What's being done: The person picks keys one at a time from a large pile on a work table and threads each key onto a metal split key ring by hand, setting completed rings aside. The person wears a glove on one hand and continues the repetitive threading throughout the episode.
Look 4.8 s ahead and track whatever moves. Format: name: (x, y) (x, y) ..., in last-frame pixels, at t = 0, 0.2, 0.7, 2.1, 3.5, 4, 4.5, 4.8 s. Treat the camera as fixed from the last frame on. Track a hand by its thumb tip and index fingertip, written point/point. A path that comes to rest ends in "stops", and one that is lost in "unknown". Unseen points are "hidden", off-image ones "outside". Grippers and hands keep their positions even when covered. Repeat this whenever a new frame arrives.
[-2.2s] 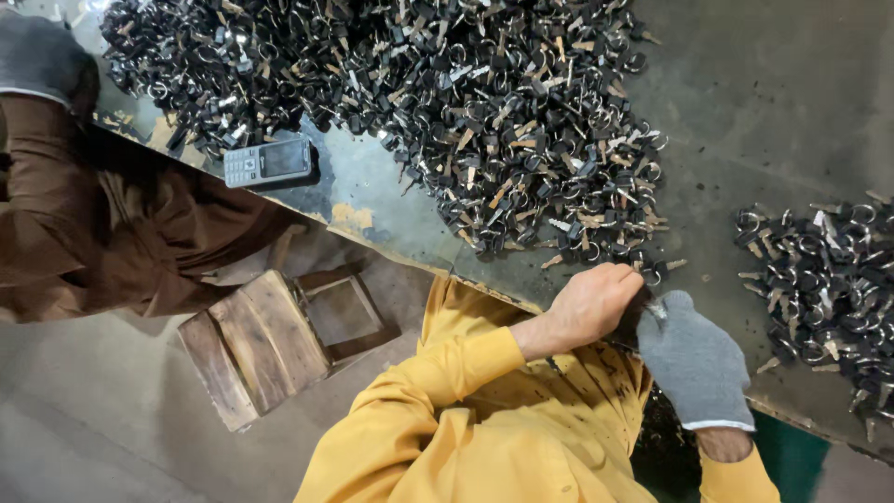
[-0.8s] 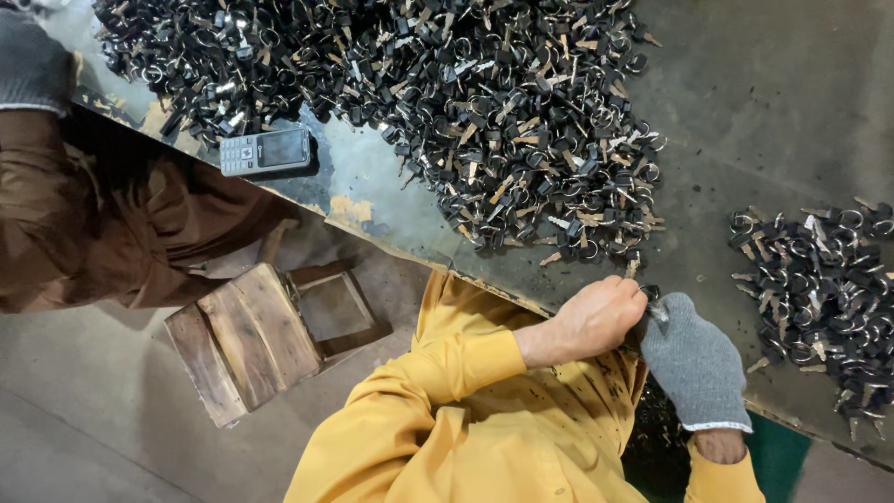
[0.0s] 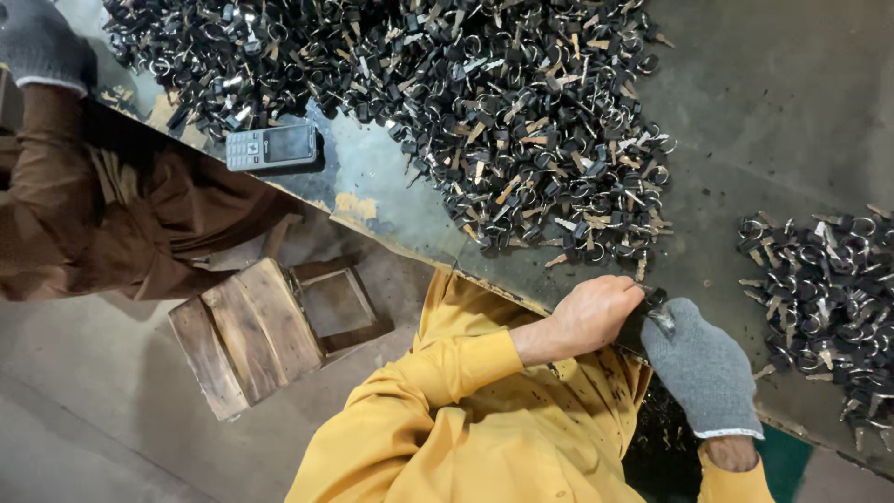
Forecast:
black-headed keys on a split ring: (652, 296) (653, 295) (654, 293) (641, 295) (653, 318) (645, 299) stops
left hand: (630, 309)/(636, 302) (629, 310)/(638, 301) (630, 311)/(653, 295) (618, 306)/(624, 298) (651, 319)/(674, 297) (620, 309)/(621, 301) (621, 305)/(628, 290) (620, 312)/(643, 295)
right hand: (648, 324)/(673, 321) (651, 315)/(672, 318) (632, 323)/(655, 320) (642, 313)/(664, 318) (667, 328)/(672, 310) (638, 320)/(665, 323) (633, 321)/(655, 327) (623, 323)/(646, 316)

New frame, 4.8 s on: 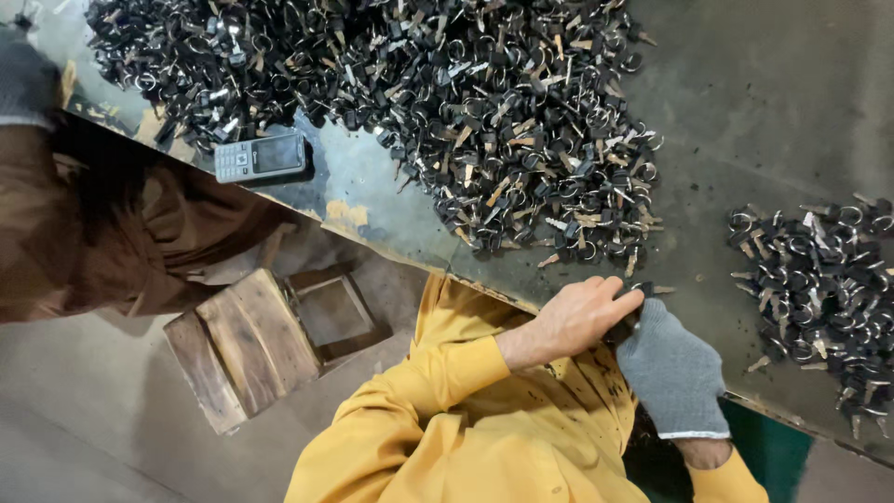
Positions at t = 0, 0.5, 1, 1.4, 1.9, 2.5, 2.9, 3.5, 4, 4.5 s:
black-headed keys on a split ring: (643, 291) (631, 309) (593, 284) (588, 279) (589, 276) (581, 292) (584, 291) (629, 300) (704, 292) hidden
black-headed keys on a split ring: hidden hidden hidden hidden hidden (600, 257) (600, 257) (604, 255) (607, 253) (636, 280)
metal split ring: hidden hidden hidden hidden (685, 293) (682, 273) stops
left hand: (615, 310)/(637, 292) (629, 308)/(647, 288) (566, 295)/(573, 281) (564, 293)/(575, 282) (567, 284)/(571, 269) (567, 295)/(571, 282) (566, 297)/(580, 288) (600, 270)/(613, 257) (601, 286)/(621, 272) (627, 301)/(636, 284)
right hand: (619, 321)/(641, 313) (613, 327)/(634, 310) (599, 309)/(620, 314) (594, 303)/(608, 302) (596, 307)/(621, 305) (585, 314)/(605, 313) (586, 316)/(606, 311) (615, 330)/(643, 318) (684, 306)/(714, 302) (629, 306)/(666, 280)

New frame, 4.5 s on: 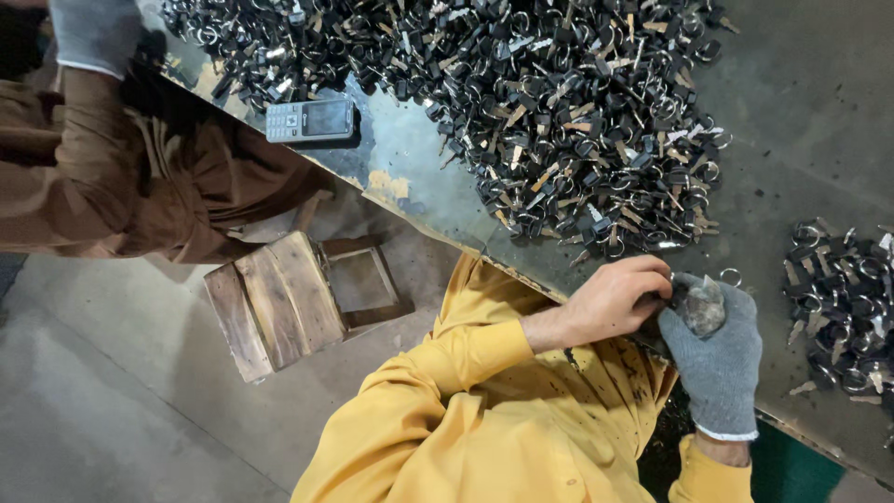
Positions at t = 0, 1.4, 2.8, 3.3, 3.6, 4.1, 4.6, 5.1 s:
black-headed keys on a split ring: (676, 285) (682, 290) (680, 296) (674, 299) (666, 299) (671, 292) (627, 295) (631, 276)
left hand: (664, 305)/(676, 289) (650, 303)/(659, 294) (648, 314)/(655, 308) (633, 313)/(644, 306) (632, 311)/(645, 303) (626, 315)/(663, 295) (605, 301)/(625, 285) (597, 291)/(611, 278)
right hand: (664, 311)/(709, 289) (668, 319)/(688, 331) (672, 332)/(694, 330) (663, 326)/(688, 329) (659, 315)/(680, 324) (642, 324)/(665, 321) (619, 318)/(649, 315) (628, 313)/(656, 312)

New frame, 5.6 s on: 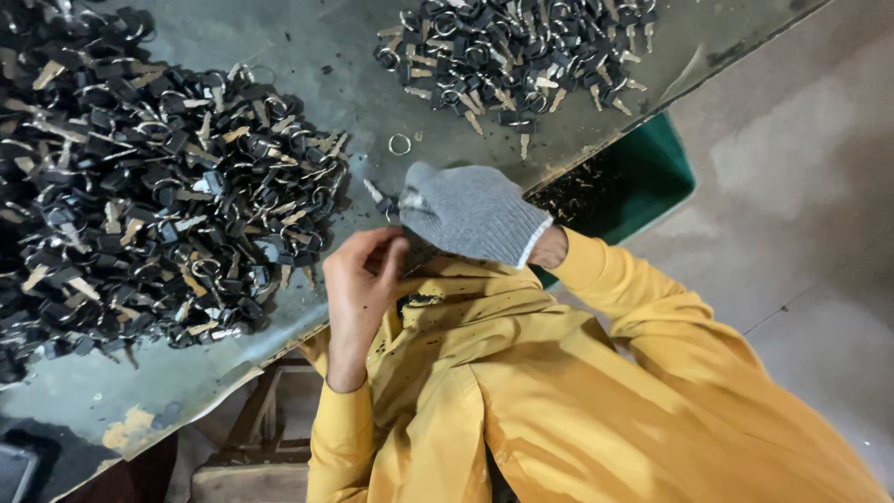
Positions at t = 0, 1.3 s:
left hand: (391, 240)/(385, 224) (377, 222)/(362, 200)

